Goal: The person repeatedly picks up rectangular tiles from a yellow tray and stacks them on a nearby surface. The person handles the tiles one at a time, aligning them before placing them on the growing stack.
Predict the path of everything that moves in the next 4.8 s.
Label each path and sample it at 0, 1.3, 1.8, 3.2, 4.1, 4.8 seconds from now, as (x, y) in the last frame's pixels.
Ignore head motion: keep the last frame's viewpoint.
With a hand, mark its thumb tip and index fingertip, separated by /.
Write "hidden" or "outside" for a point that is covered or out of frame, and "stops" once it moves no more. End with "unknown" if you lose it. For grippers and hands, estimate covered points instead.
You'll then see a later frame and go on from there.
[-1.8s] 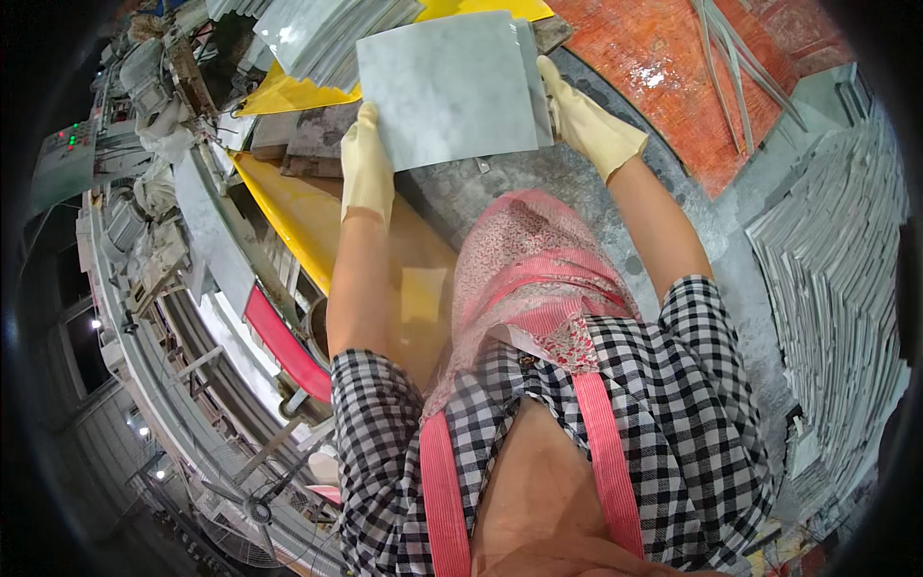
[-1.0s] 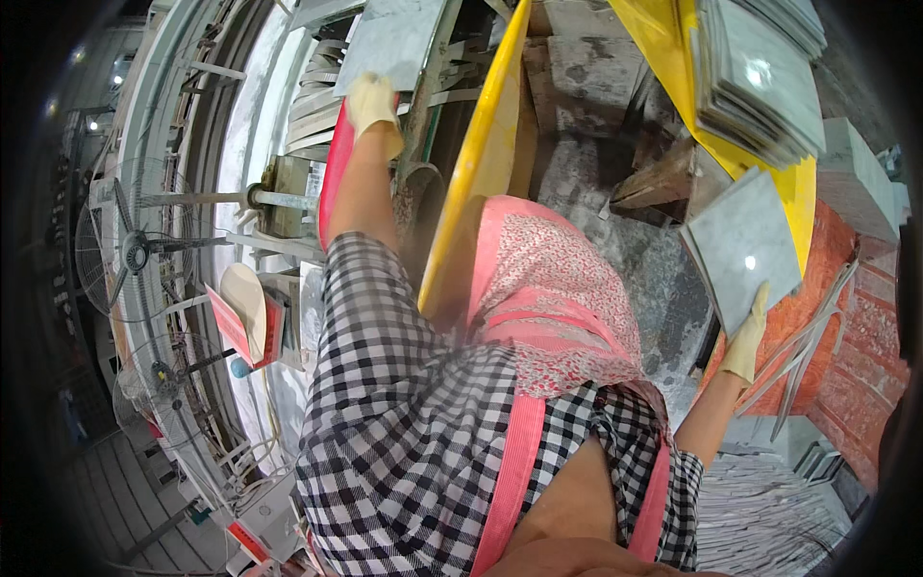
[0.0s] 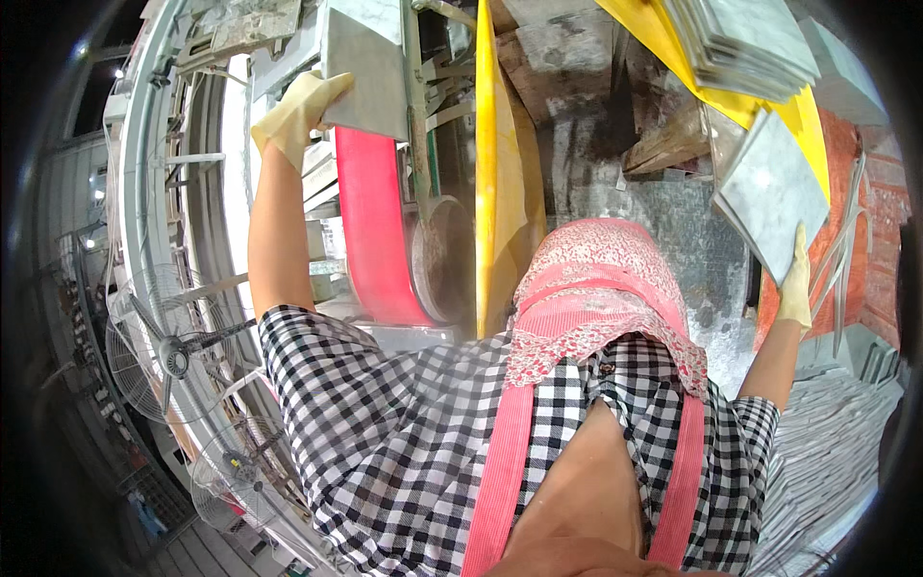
stack of grey marble tiles: (772, 195) (724, 137) (753, 158) (746, 126) (699, 95) (728, 105)
pale grey marble tile: (363, 75) (737, 139) (755, 154) (748, 124) hidden hidden
dark-veined marble tile: (357, 38) (357, 38) (357, 38) (432, 23) (704, 91) (731, 100)
left hand: (347, 86)/(340, 96) (697, 109)/(655, 117) (426, 37)/(434, 42) (395, 104)/(386, 70) (656, 50)/(606, 67) (675, 78)/(671, 42)
right hand: (801, 224)/(786, 223) (758, 157)/(748, 160) (792, 183)/(773, 182) (794, 155)/(775, 159) (750, 116)/(743, 131) (770, 131)/(762, 138)

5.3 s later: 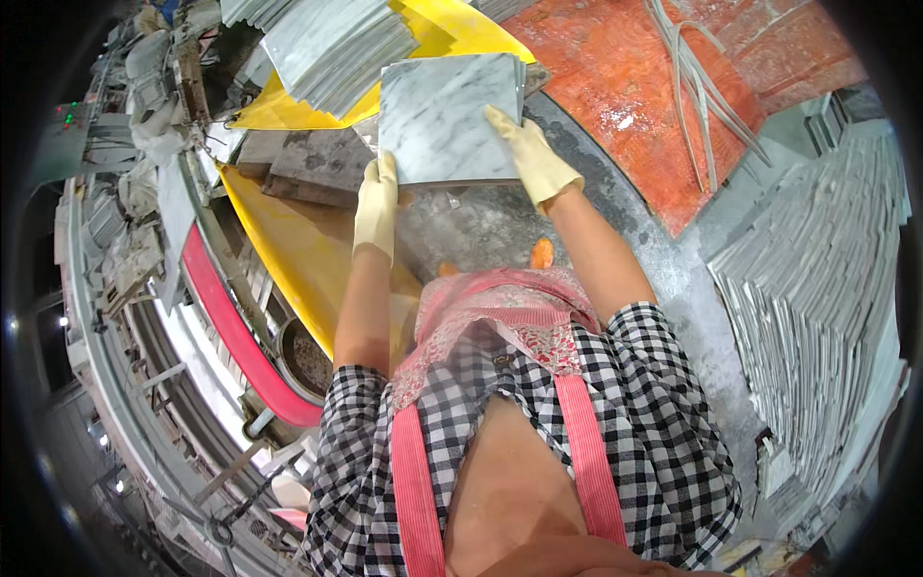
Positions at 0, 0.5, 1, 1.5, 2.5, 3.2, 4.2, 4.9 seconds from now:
stack of grey marble tiles: (451, 121) (439, 149) (432, 180) (566, 113) (471, 9) (421, 38) (433, 46) (434, 47)
dark-veined marble tile: (451, 120) (439, 149) (432, 180) (567, 115) (472, 10) (421, 38) (433, 45) (434, 47)
left hand: (389, 155)/(390, 162) (392, 198)/(404, 200) (387, 211)/(399, 214) (508, 129)/(498, 143) (429, 21)/(452, 38) (395, 37)/(402, 55) (404, 46)/(400, 81) (380, 26)/(380, 51)
right hand: (489, 112)/(503, 120) (479, 129)/(476, 135) (473, 160)/(479, 166) (615, 103)/(614, 108) outside (440, 8)/(458, 19) (462, 40)/(473, 68) (458, 35)/(458, 58)

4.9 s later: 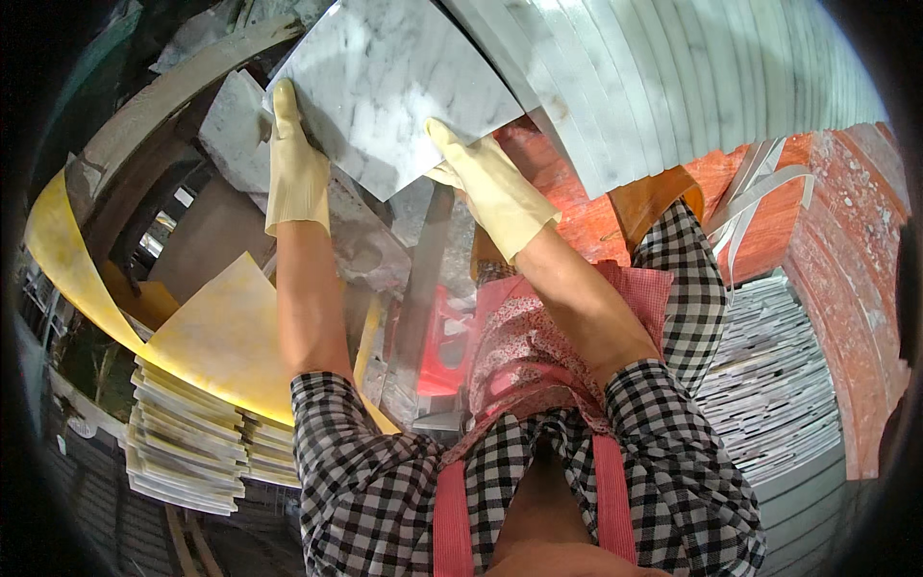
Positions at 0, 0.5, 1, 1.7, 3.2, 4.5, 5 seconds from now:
stack of grey marble tiles: (392, 89) (407, 72) (422, 79) (450, 55) (426, 102) (438, 84) outside
dark-veined marble tile: (392, 89) (407, 72) (422, 79) (450, 55) (419, 110) (434, 91) (536, 8)
left hand: (280, 90)/(300, 86) (313, 9)/(294, 10) outside (342, 161)/(349, 142) (325, 130)/(340, 111) (406, 123)/(419, 109) (448, 175)/(476, 153)
right hand: (433, 115)/(435, 110) (478, 102)/(484, 122) (472, 109)/(461, 96) (492, 142)/(498, 146) (442, 194)/(468, 193) (480, 99)/(475, 99) (539, 153)/(533, 169)

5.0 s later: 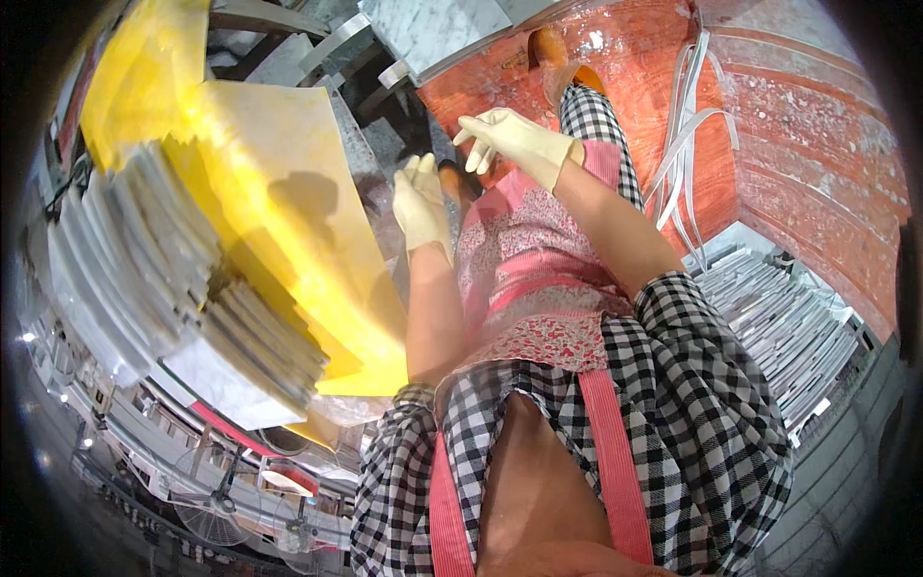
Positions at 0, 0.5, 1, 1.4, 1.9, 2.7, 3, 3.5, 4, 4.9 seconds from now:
left hand: (392, 168)/(416, 153) (452, 148)/(465, 133) (519, 162)/(533, 149) (545, 268)/(553, 249) (510, 366)/(514, 339) (273, 409)/(271, 413) (277, 410)/(271, 415) (271, 416)/(261, 409) (266, 431)/(256, 419) (265, 403)/(252, 405)
right hand: (461, 121)/(461, 145) (752, 142)/(725, 126) (667, 162)/(666, 144) (630, 322)/(634, 316) (660, 284)/(653, 277) (556, 284)/(562, 269) (548, 288)/(554, 274) (549, 289)/(548, 281) (540, 296)/(538, 290) (557, 320)/(557, 294)

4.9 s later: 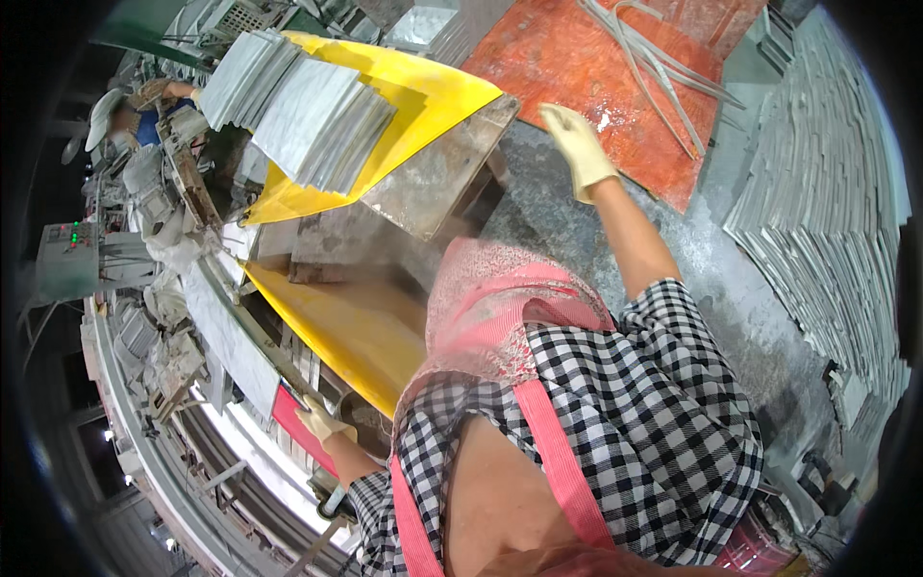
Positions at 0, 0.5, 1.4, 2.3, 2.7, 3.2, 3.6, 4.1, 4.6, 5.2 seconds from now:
left hand: (305, 394)/(294, 407) (323, 394)/(302, 406) (329, 393)/(304, 416) (329, 396)/(300, 419) (335, 395)/(306, 413) (324, 386)/(295, 406) (321, 384)/(293, 404) (332, 380)/(306, 395) stops
right hand: (544, 114)/(542, 111) (425, 127)/(425, 105) (438, 135)/(438, 120) (435, 139)/(435, 123) (445, 145)/(441, 123) (439, 129)/(433, 110) (437, 126)/(431, 108) (451, 115)/(448, 96) stops

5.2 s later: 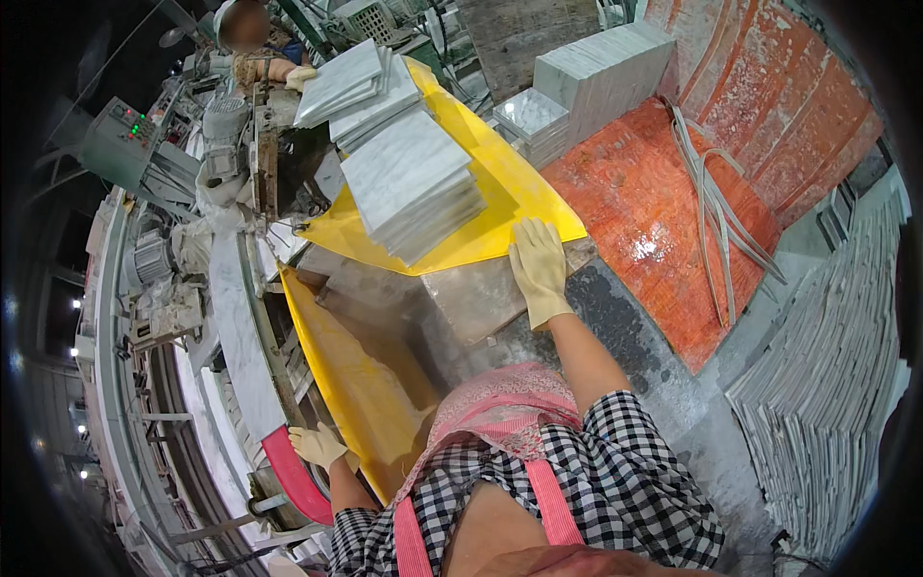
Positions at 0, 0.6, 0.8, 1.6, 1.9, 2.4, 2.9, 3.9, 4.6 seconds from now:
left hand: (316, 424)/(288, 429) (319, 424)/(289, 428) (318, 423)/(289, 427) (315, 421)/(286, 428) (314, 421)/(287, 428) (306, 423)/(284, 429) (296, 419)/(276, 422) (294, 409)/(277, 407) (271, 405)/(258, 405)

